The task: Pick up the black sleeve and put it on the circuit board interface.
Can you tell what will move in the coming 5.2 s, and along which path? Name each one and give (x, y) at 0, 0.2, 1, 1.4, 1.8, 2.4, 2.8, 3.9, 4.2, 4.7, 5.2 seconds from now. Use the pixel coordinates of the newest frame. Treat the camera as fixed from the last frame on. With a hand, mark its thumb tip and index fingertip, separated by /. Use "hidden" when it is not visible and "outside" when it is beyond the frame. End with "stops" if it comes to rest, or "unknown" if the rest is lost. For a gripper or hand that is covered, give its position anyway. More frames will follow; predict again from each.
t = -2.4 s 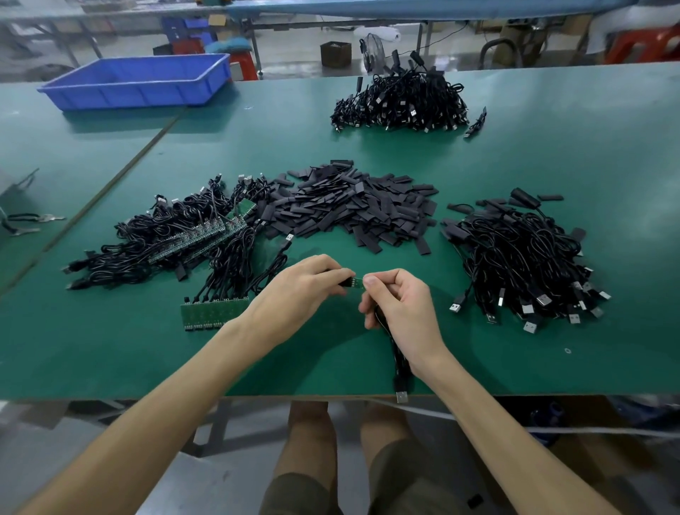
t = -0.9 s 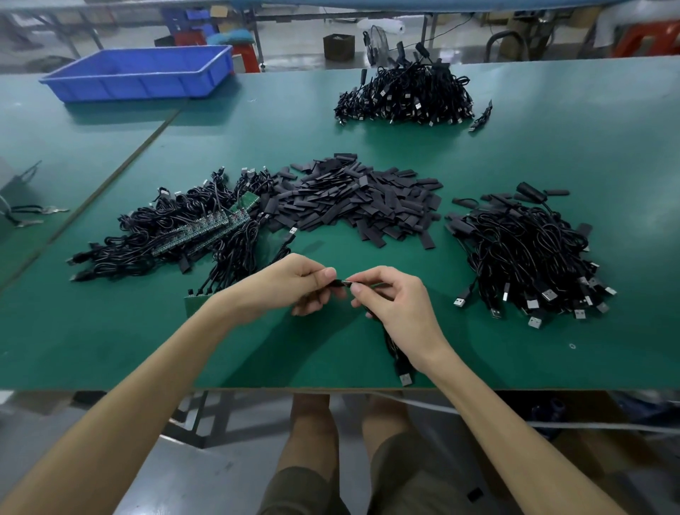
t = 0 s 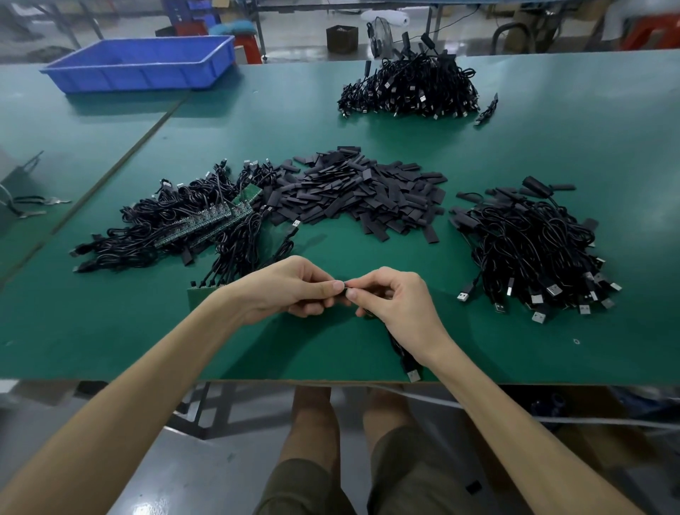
black USB cable with small circuit board: (395, 340) (396, 341) (396, 340) (395, 337) (397, 341) (396, 345) (398, 347) (398, 337) (397, 336) (371, 331) (384, 318)
flat black sleeve: (342, 289) (342, 288) (337, 297) (335, 294) (332, 298) (331, 304) (333, 307) (335, 292) (335, 291) (329, 272) (367, 250)
left hand: (347, 287)/(344, 307) (346, 279)/(343, 307) (343, 288)/(342, 316) (334, 287)/(340, 310) (333, 289)/(335, 315) (330, 293)/(336, 317) (330, 299)/(333, 320) (317, 290)/(333, 288) (316, 287)/(333, 291) (314, 271)/(323, 269) (398, 288)/(381, 292)
right hand: (351, 294)/(349, 287) (351, 292)/(347, 286) (346, 297)/(352, 297) (352, 288)/(351, 287) (347, 299)/(345, 296) (343, 302)/(345, 301) (340, 308)/(345, 306) (357, 286)/(359, 288) (356, 286)/(357, 289) (351, 285)/(352, 291) (380, 263)/(379, 270)

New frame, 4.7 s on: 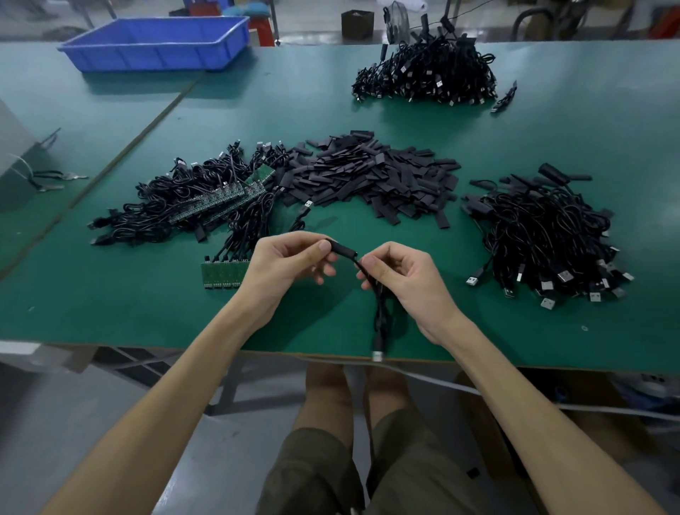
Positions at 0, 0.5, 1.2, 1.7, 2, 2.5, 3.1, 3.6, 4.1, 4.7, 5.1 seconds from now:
black USB cable with small circuit board: (380, 308) (394, 296) (545, 203) hidden hidden hidden hidden hidden hidden hidden hidden
flat black sleeve: (341, 250) (379, 228) (533, 142) hidden hidden hidden hidden hidden hidden hidden hidden
green circuit board panel with cables: (226, 274) (226, 274) (226, 274) (226, 274) (226, 274) (303, 279) (345, 289) (346, 289) (340, 292) (247, 271) (231, 271)
black USB cable with small circuit board: hidden hidden hidden hidden hidden hidden (349, 229) (350, 229) (343, 230) (342, 248) (351, 259)
left hand: (327, 248)/(335, 247) (409, 267)/(392, 272) (525, 186)/(524, 180) (492, 196)/(484, 200) (331, 248)/(316, 224) (326, 263)/(312, 244) (359, 261)/(352, 258) (363, 263)/(351, 261) (356, 264)/(349, 264) (329, 260)/(315, 230) (277, 234)/(283, 229)
right hand: (362, 262)/(363, 269) (392, 241)/(390, 248) (396, 259)/(384, 251) (398, 251)/(382, 246) (389, 255)/(378, 247) (371, 261)/(368, 247) (361, 273)/(366, 263) (362, 275)/(369, 265) (361, 273)/(367, 267) (390, 249)/(392, 240) (418, 238)/(413, 232)

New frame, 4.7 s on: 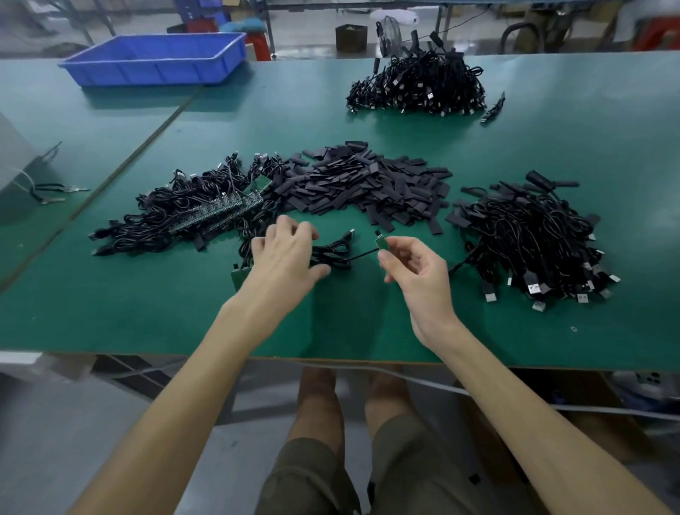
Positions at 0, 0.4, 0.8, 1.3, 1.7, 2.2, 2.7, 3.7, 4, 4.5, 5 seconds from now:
green circuit board panel with cables: (243, 277) (229, 277) (251, 271) stops
black USB cable with small circuit board: (336, 255) (345, 265) (360, 285) (361, 289) (360, 287) (358, 297) (346, 303) (366, 304) stops
flat black sleeve: hidden hidden hidden hidden hidden hidden hidden hidden (374, 218) (369, 252) (376, 253)
left hand: (323, 266)/(309, 237) (273, 242)/(279, 237) (348, 235)/(356, 228) (359, 238)/(364, 239) (364, 229)/(364, 229) (372, 249)/(367, 235) (369, 242)/(370, 232) (382, 220)/(380, 214) (370, 225)/(379, 218) (376, 249)/(371, 246) (379, 256)/(379, 259)
right hand: (381, 255)/(384, 246) (408, 244)/(403, 238) (394, 244)/(385, 233) (372, 253)/(370, 256) (376, 251)/(376, 241) (379, 256)/(369, 237) (369, 260)/(356, 249) (385, 249)/(380, 251) (390, 245)/(385, 249) stops

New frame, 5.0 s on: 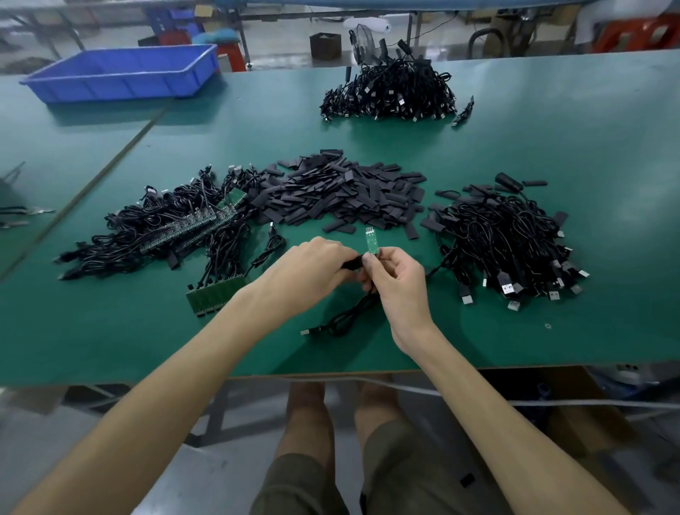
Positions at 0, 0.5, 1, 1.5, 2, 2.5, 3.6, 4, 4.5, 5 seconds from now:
black USB cable with small circuit board: (348, 317) (351, 315) (356, 321) (365, 334) (367, 334) (368, 335) (370, 343) (369, 335) stops
flat black sleeve: (353, 262) (334, 246) (334, 246) (327, 259) (330, 257) (330, 258) (335, 275) (329, 268) (333, 278) (335, 272)
left hand: (356, 266)/(356, 269) (334, 252)/(326, 258) (331, 249)/(322, 255) (285, 255)/(329, 246) (285, 257)/(330, 244) (292, 258)/(328, 246) (320, 275)/(337, 271) (302, 268)/(327, 265) (308, 275)/(334, 275) (311, 271)/(331, 272)
right hand: (367, 257)/(364, 263) (367, 255)/(353, 252) (363, 255)/(351, 275) (350, 264)/(345, 287) (357, 258)/(346, 280) (355, 260)/(345, 282) (342, 269)/(338, 295) (336, 268)/(334, 287) (335, 274)/(333, 292) (344, 268)/(333, 283)

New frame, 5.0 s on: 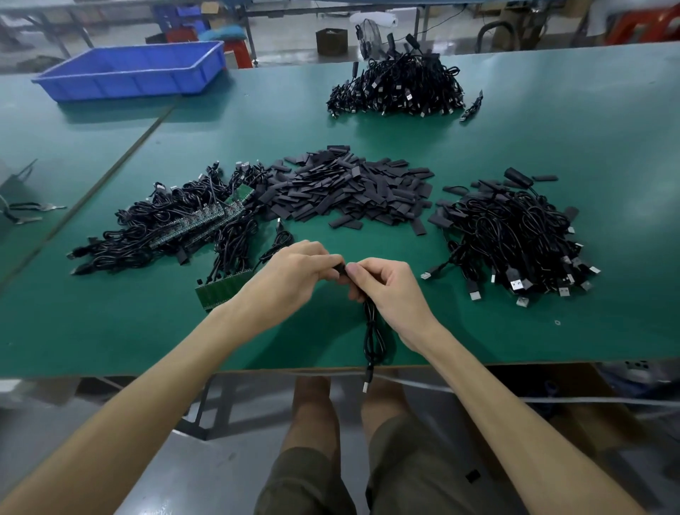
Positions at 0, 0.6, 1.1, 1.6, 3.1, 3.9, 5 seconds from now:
green circuit board panel with cables: (223, 290) (223, 290) (223, 290) (223, 290) (223, 290) (223, 290) (324, 296)
black USB cable with small circuit board: (374, 332) (375, 334) (380, 325) (382, 323) (481, 251) hidden hidden
flat black sleeve: (341, 269) (344, 269) (339, 260) (342, 254) hidden hidden hidden
left hand: (318, 268)/(337, 269) (314, 268)/(339, 266) (324, 258)/(338, 251) (326, 245)/(336, 253) (498, 225)/(483, 230) (312, 241)/(313, 231) (329, 284)/(325, 284)
right hand: (350, 265)/(339, 280) (350, 265)/(342, 283) (359, 255)/(348, 274) (360, 254)/(350, 273) (381, 250)/(369, 257) (377, 250)/(357, 262) (335, 292)/(339, 280)

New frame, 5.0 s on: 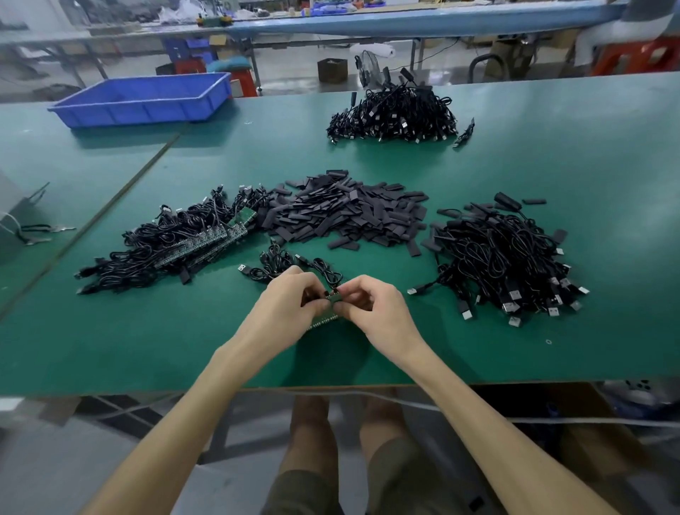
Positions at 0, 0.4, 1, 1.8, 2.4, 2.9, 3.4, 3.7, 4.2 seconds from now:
green circuit board panel with cables: (322, 312) (326, 312) (303, 310) (226, 302) stops
black USB cable with small circuit board: (324, 270) (326, 270) (334, 265) (339, 264) (368, 304) (369, 302) (359, 318) (361, 320) (366, 324)
flat black sleeve: hidden hidden hidden hidden hidden hidden (323, 239) (323, 262) (329, 272)
left hand: (328, 301)/(324, 301) (331, 297)/(323, 300) (304, 290)/(296, 295) (328, 297)/(329, 295) (324, 264)/(317, 272) (351, 245)/(339, 237) (334, 246)/(328, 240) (314, 267)/(323, 260) (314, 278)/(325, 267)
right hand: (334, 309)/(337, 298) (339, 306)/(342, 299) (349, 290)/(355, 284) (343, 290)/(344, 280) (338, 293)/(337, 302) (335, 295)/(335, 306) (343, 284)/(339, 296) (347, 278)/(341, 291) (349, 280)/(344, 296)

